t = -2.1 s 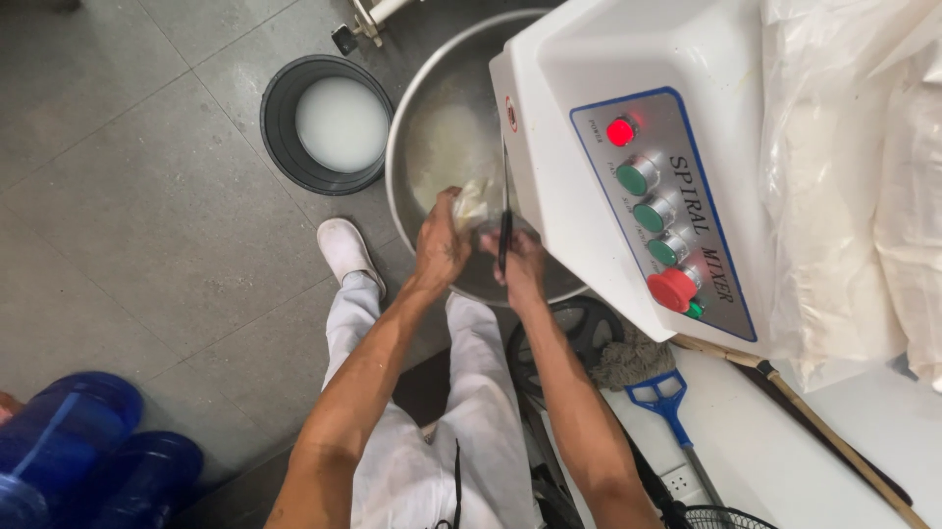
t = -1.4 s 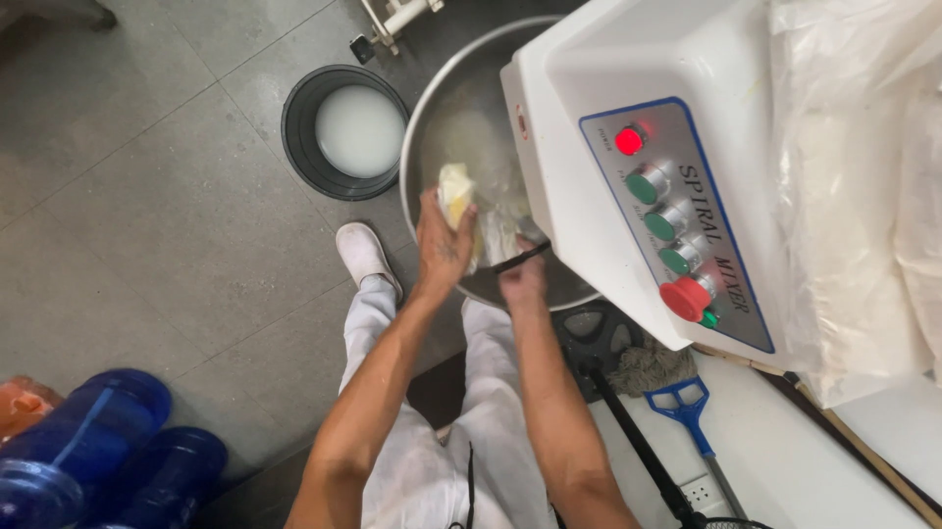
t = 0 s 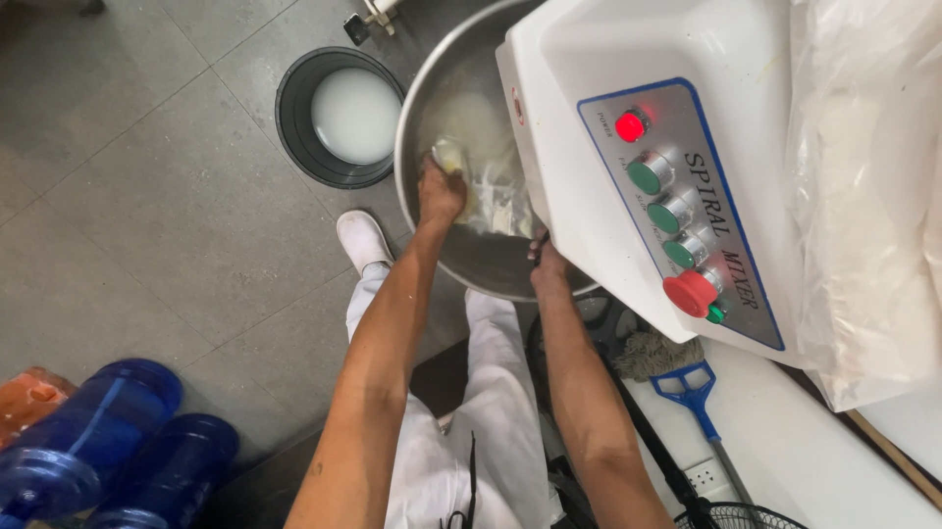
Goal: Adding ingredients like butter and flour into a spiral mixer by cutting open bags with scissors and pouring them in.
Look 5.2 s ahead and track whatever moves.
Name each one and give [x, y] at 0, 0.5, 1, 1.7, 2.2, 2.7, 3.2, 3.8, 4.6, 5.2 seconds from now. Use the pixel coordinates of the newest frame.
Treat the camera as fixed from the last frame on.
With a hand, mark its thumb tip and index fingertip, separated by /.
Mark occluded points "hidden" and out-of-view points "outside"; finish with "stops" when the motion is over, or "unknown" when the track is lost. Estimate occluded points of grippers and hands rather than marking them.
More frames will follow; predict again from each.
clear plastic bag of butter: [483, 194] [486, 215] [481, 209] [492, 215] [483, 210] [486, 210] [493, 223] [497, 213] [494, 203] [404, 270]
red and black handled scissors: [537, 245] [549, 250] [545, 241] [548, 244] [536, 241] [538, 243] [543, 238] [540, 236] [542, 236] [556, 444]
left hand: [452, 168]/[434, 157] [456, 187]/[435, 180] [464, 188]/[445, 185] [481, 201]/[458, 190] [477, 194]/[459, 192] [484, 191]/[452, 184] [484, 209]/[461, 197] [492, 197]/[468, 191] [488, 192]/[463, 182] [396, 268]/[380, 224]
right hand: [548, 226]/[540, 231] [566, 226]/[557, 232] [543, 223]/[538, 224] [552, 213]/[556, 224] [531, 218]/[537, 225] [530, 217]/[536, 224] [543, 224]/[544, 231] [539, 220]/[538, 226] [543, 224]/[538, 226] [538, 481]/[542, 481]

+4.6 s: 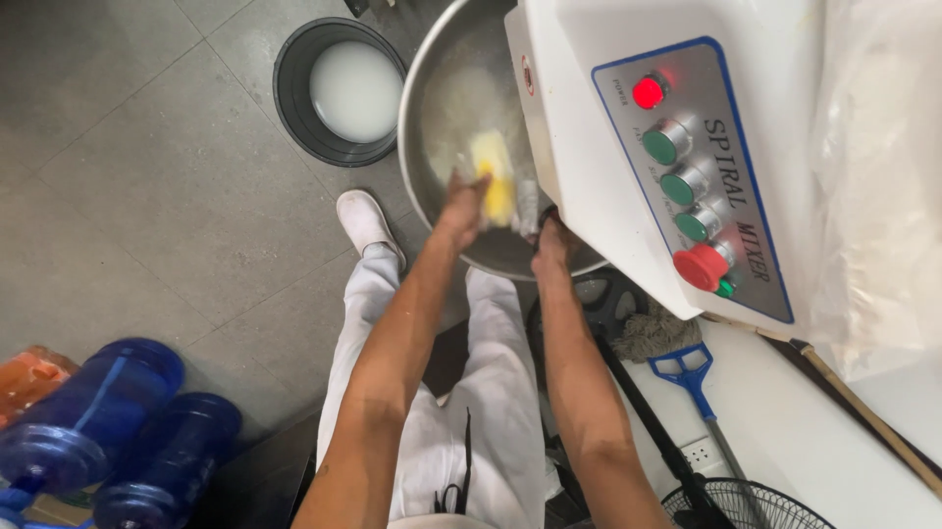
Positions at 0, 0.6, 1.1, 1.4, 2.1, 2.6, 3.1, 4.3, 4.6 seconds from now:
clear plastic bag of butter: [497, 185] [411, 251] [478, 444] outside outside outside outside hidden hidden
red and black handled scissors: [546, 219] [561, 425] [643, 423] hidden outside outside hidden outside outside
left hand: [492, 174]/[466, 164] [404, 249]/[388, 204] [477, 515]/[421, 435] outside/[336, 390] [489, 389]/[537, 395] outside unknown
right hand: [546, 207]/[542, 209] [543, 461]/[547, 461] [511, 449]/[581, 418] outside outside outside unknown

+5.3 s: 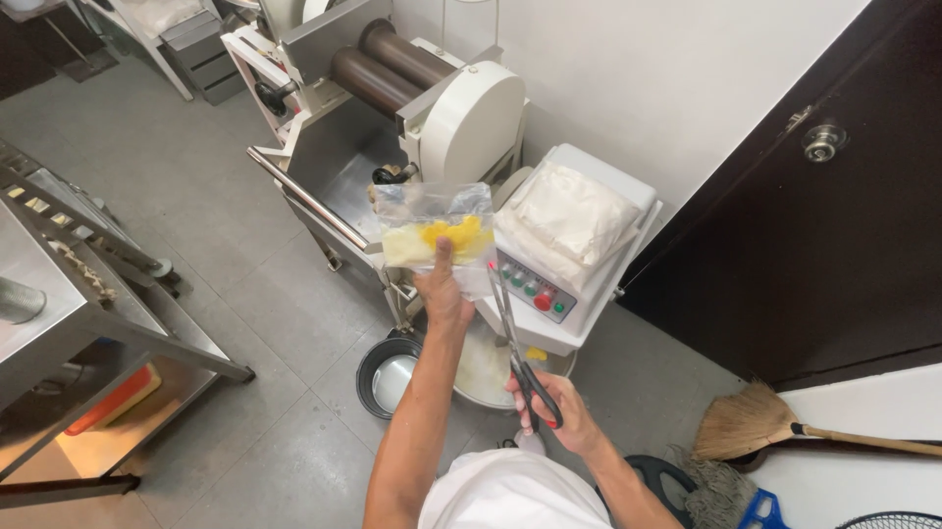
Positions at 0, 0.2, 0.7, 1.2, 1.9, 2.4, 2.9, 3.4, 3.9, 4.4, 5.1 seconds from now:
clear plastic bag of butter: [437, 238] [437, 240] [439, 243] [440, 244] [444, 253] [445, 251] [443, 253] [441, 254] [441, 261] [433, 244] [443, 248]
red and black handled scissors: [518, 357] [518, 358] [521, 363] [520, 364] [511, 339] [512, 345] [508, 347] [508, 352] [512, 353] [521, 357] [521, 358]
left hand: [444, 239]/[428, 226] [444, 242]/[433, 228] [445, 246]/[434, 231] [444, 249]/[434, 233] [450, 257]/[439, 242] [450, 253]/[439, 239] [449, 256]/[439, 243] [446, 258]/[436, 244] [445, 263]/[434, 245] [433, 251]/[423, 228] [444, 261]/[444, 239]
right hand: [535, 397]/[506, 391] [535, 398]/[505, 392] [539, 404]/[508, 397] [540, 406]/[507, 400] [525, 380]/[501, 376] [529, 384]/[502, 383] [523, 384]/[500, 386] [520, 390]/[500, 394] [528, 388]/[507, 392] [547, 396]/[522, 403] [548, 397]/[527, 407]

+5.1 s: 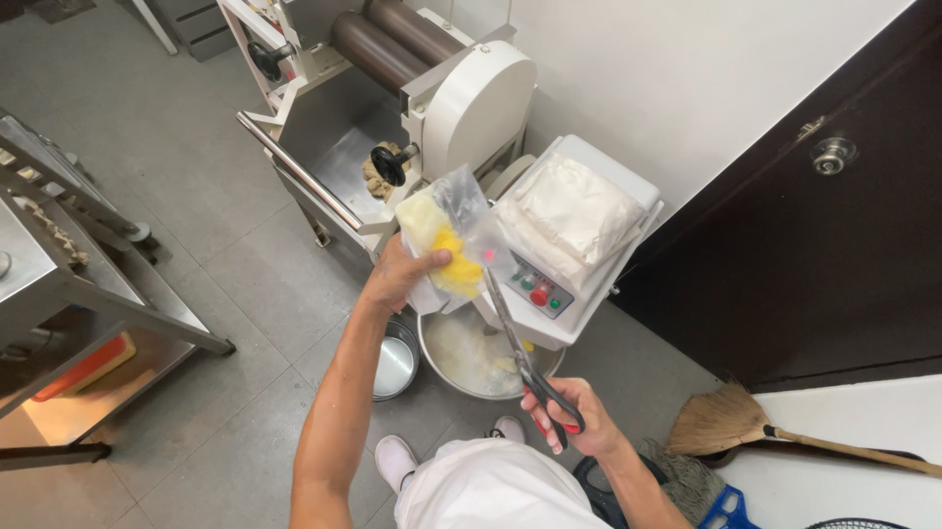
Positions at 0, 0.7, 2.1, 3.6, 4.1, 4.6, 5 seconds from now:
clear plastic bag of butter: [449, 240] [466, 254] [496, 306] [475, 265] [478, 308] [473, 313] [469, 316]
red and black handled scissors: [523, 359] [523, 376] [584, 259] [546, 366] [587, 393] stops
left hand: [450, 254]/[450, 229] [463, 270]/[469, 242] [498, 288]/[488, 277] [465, 228]/[463, 233] [492, 313]/[482, 298] [493, 313]/[483, 280] [494, 323]/[495, 287]
right hand: [548, 401]/[525, 408] [546, 416]/[529, 419] [535, 301]/[554, 290] [574, 409]/[546, 410] [622, 431]/[595, 435] [621, 430]/[592, 437] [622, 433]/[597, 442]

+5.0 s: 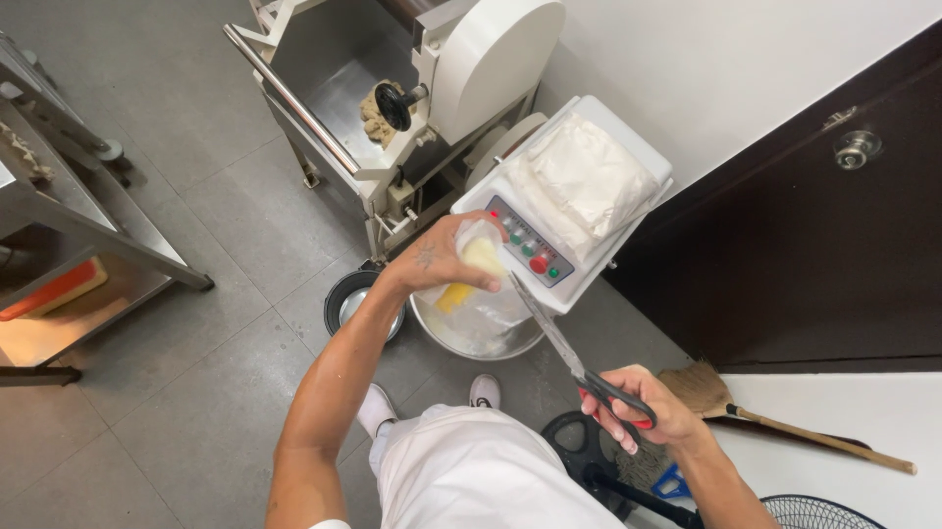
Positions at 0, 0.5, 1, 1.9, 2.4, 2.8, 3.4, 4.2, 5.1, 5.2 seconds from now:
clear plastic bag of butter: [473, 276] [473, 285] [471, 306] [427, 326] [443, 340] [493, 325] [446, 285] [471, 321] [500, 343] [503, 354]
red and black handled scissors: [577, 367] [572, 371] [572, 374] [634, 255] [591, 177] [592, 168] [592, 168] [592, 168] hidden hidden
left hand: [499, 286]/[502, 249] [500, 291]/[510, 255] [504, 298]/[507, 266] [420, 307]/[409, 300] [426, 319]/[420, 320] [467, 288]/[489, 286] [449, 286]/[462, 294] [480, 306]/[485, 312] [415, 350]/[418, 355] [414, 351]/[418, 358]
right hand: [615, 408]/[586, 414] [611, 413]/[588, 420] [607, 417]/[587, 424] [658, 305]/[655, 299] [591, 216]/[591, 211] [499, 303]/[493, 307] [469, 247]/[464, 254] [486, 316]/[489, 318] [527, 330]/[524, 326] [530, 334]/[525, 331]

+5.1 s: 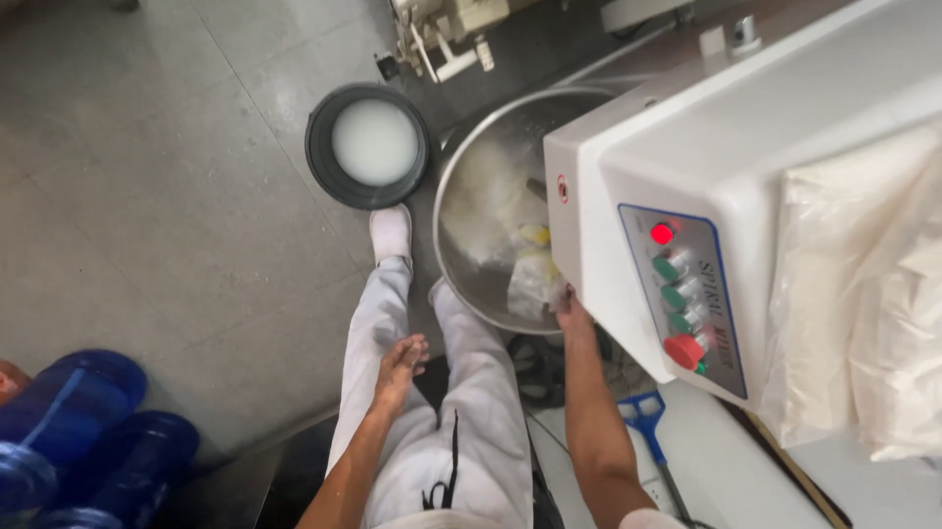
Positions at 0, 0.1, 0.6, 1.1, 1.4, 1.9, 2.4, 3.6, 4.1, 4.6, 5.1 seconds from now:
clear plastic bag of butter: [536, 285] [534, 297] [541, 278] [534, 258] [542, 292] [532, 272] [524, 268] [544, 262] [509, 277] [542, 258] [565, 285]
left hand: [418, 349]/[421, 343] [416, 350]/[419, 346] [408, 347]/[412, 343] [404, 340]/[407, 336] [408, 339]/[410, 334] [396, 328]/[398, 325] [401, 325]/[405, 322] [394, 339]/[400, 333] [400, 337]/[404, 332] [400, 344]/[404, 337] [405, 346]/[409, 340]
right hand: [578, 285]/[577, 278] [579, 288]/[574, 280] [586, 283]/[584, 275] [569, 278]/[565, 274] [553, 274]/[552, 274] [534, 281]/[538, 278] [510, 277]/[511, 270] [561, 275]/[564, 285] [516, 297]/[510, 295] [544, 271]/[541, 270] [565, 291]/[563, 287]

